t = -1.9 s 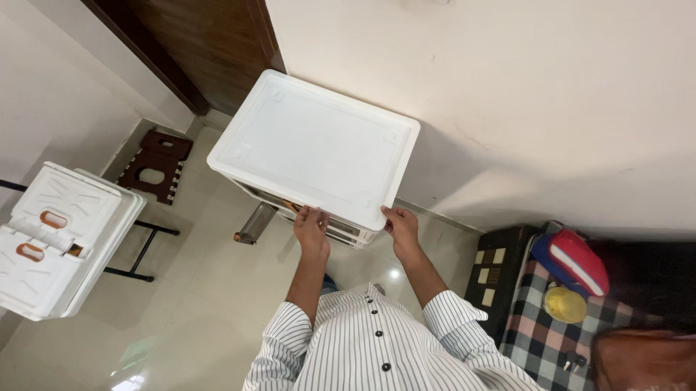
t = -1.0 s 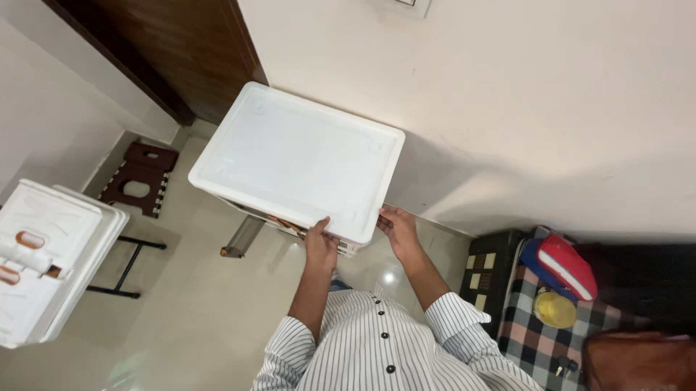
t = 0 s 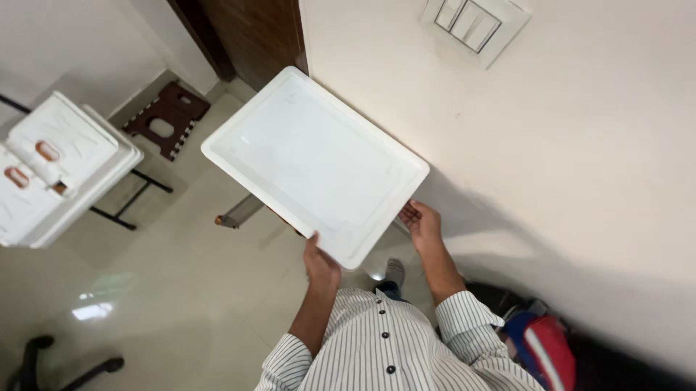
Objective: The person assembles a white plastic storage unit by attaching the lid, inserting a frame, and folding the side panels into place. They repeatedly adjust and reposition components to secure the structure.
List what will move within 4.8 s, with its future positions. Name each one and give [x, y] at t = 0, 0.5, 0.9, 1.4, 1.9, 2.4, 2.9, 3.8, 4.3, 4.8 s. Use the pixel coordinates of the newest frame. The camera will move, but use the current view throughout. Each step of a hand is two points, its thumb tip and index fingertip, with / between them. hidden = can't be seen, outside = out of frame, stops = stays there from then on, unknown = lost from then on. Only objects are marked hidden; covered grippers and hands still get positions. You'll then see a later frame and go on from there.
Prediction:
white rectangular plastic lid: [315, 165] [289, 176] [280, 183] [281, 190] [283, 192] [285, 192] [286, 180] [307, 159] [321, 142] [326, 143]
left hand: [316, 233]/[322, 221] [321, 266]/[316, 256] [354, 242]/[352, 234] [354, 240]/[353, 236] [354, 240]/[359, 234] [349, 239]/[357, 228] [318, 262]/[316, 255] [295, 248]/[304, 236] [275, 208]/[293, 200] [254, 193]/[275, 188]
right hand: [414, 201]/[407, 201] [401, 200]/[395, 200] [403, 194]/[392, 197] [391, 197]/[388, 197] [391, 193]/[389, 196] [394, 187]/[391, 189] [380, 198]/[378, 201] [365, 213]/[368, 215] [354, 210]/[356, 204] [348, 206]/[389, 197]

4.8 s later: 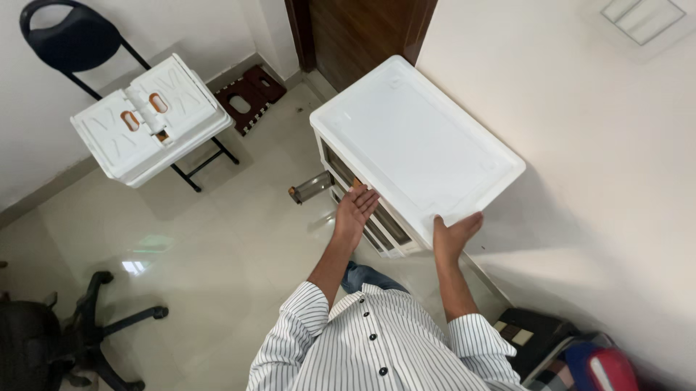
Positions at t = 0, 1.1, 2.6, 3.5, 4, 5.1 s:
white rectangular plastic lid: [418, 150] [401, 135] [401, 135] [401, 135] [401, 135] [378, 127]
left hand: [350, 189]/[366, 187] [247, 119]/[257, 115] [237, 15]/[249, 16] outside/[340, 6] [352, 32]/[359, 43] [356, 69]/[359, 77]
right hand: [436, 216]/[482, 214] [315, 125]/[323, 112] [301, 32]/[309, 35] [353, 53]/[364, 54] [344, 58]/[352, 61] [328, 115]/[329, 110]

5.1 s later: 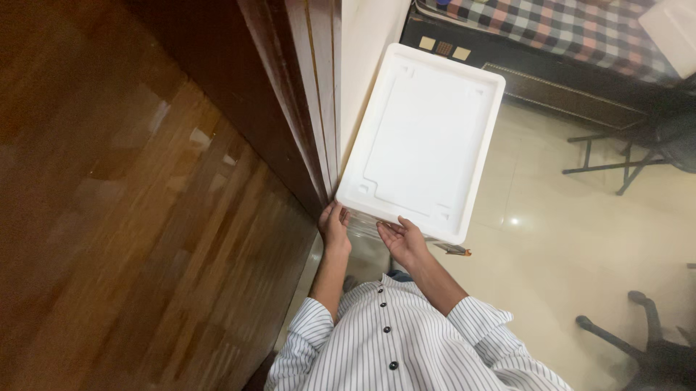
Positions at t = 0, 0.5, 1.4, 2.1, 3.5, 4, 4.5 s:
white rectangular plastic lid: [423, 141] [427, 138] [427, 132] [441, 130] [453, 197] [419, 265] [417, 322]
left hand: [337, 203]/[340, 200] [345, 195]/[345, 193] [344, 198]/[345, 197] [367, 196]/[357, 190] [394, 276]/[382, 263] [383, 338]/[370, 324] [406, 388]/[388, 376]
right hand: [400, 217]/[386, 221] [417, 218]/[399, 225] [479, 218]/[468, 212] [491, 207]/[484, 202] [510, 238]/[502, 223] [497, 265]/[489, 251] [492, 279]/[480, 263]

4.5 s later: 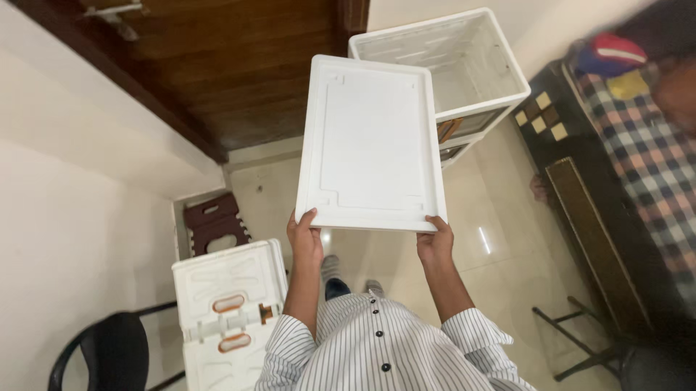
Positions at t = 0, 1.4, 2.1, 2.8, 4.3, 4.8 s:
white rectangular plastic lid: [371, 141] [243, 220] [230, 255] [220, 279] [237, 290] [241, 289]
left hand: [313, 211]/[308, 200] [225, 307]/[216, 304] [207, 319]/[201, 318] [207, 348]/[198, 349] [211, 377]/[224, 365] [217, 376]/[225, 365]
right hand: [429, 217]/[430, 211] [327, 224]/[325, 216] [296, 244]/[294, 241] [290, 266]/[288, 267] [305, 318]/[305, 320] [309, 319]/[309, 319]

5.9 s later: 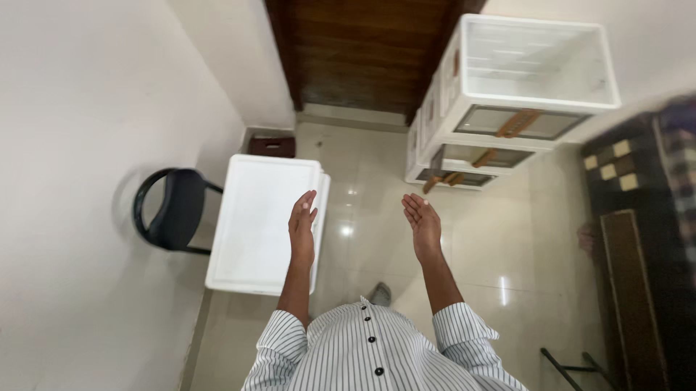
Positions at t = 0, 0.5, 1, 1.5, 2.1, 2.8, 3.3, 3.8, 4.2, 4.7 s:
left hand: [305, 205]/[310, 192] [407, 185]/[408, 175] [461, 164]/[466, 158] [491, 115]/[496, 114] [504, 104]/[505, 102] [525, 102]/[524, 93] [520, 108]/[526, 99] [513, 111]/[522, 103] [519, 109]/[525, 102] [525, 106]/[529, 100]
right hand: [427, 201]/[412, 195] [519, 220]/[501, 209] [570, 223]/[551, 212] [584, 179]/[567, 172] [591, 143]/[574, 139] [571, 112]/[569, 103] [563, 113]/[562, 102] [565, 112]/[561, 104] [570, 111]/[564, 104] [572, 108]/[568, 101]

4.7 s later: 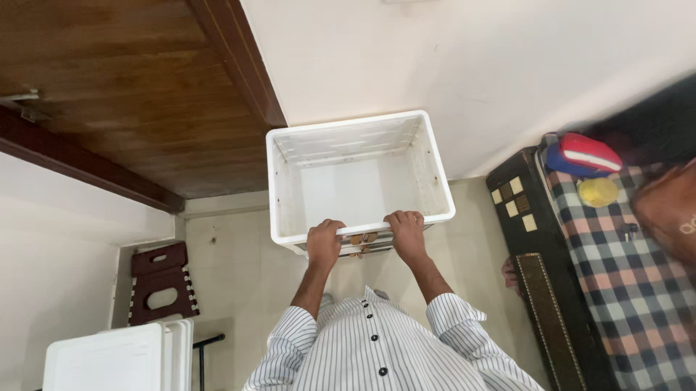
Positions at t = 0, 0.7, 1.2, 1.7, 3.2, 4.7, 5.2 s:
left hand: [341, 237]/[343, 230] [339, 233]/[339, 226] [332, 234]/[333, 226] [311, 226]/[307, 222] [276, 218]/[272, 215] [272, 173]/[277, 186] [272, 168]/[276, 177]
right hand: [393, 227]/[386, 221] [396, 228]/[394, 220] [428, 219]/[426, 212] [432, 211]/[443, 197] [443, 196]/[447, 192] [440, 161]/[445, 167] [438, 157]/[446, 161]

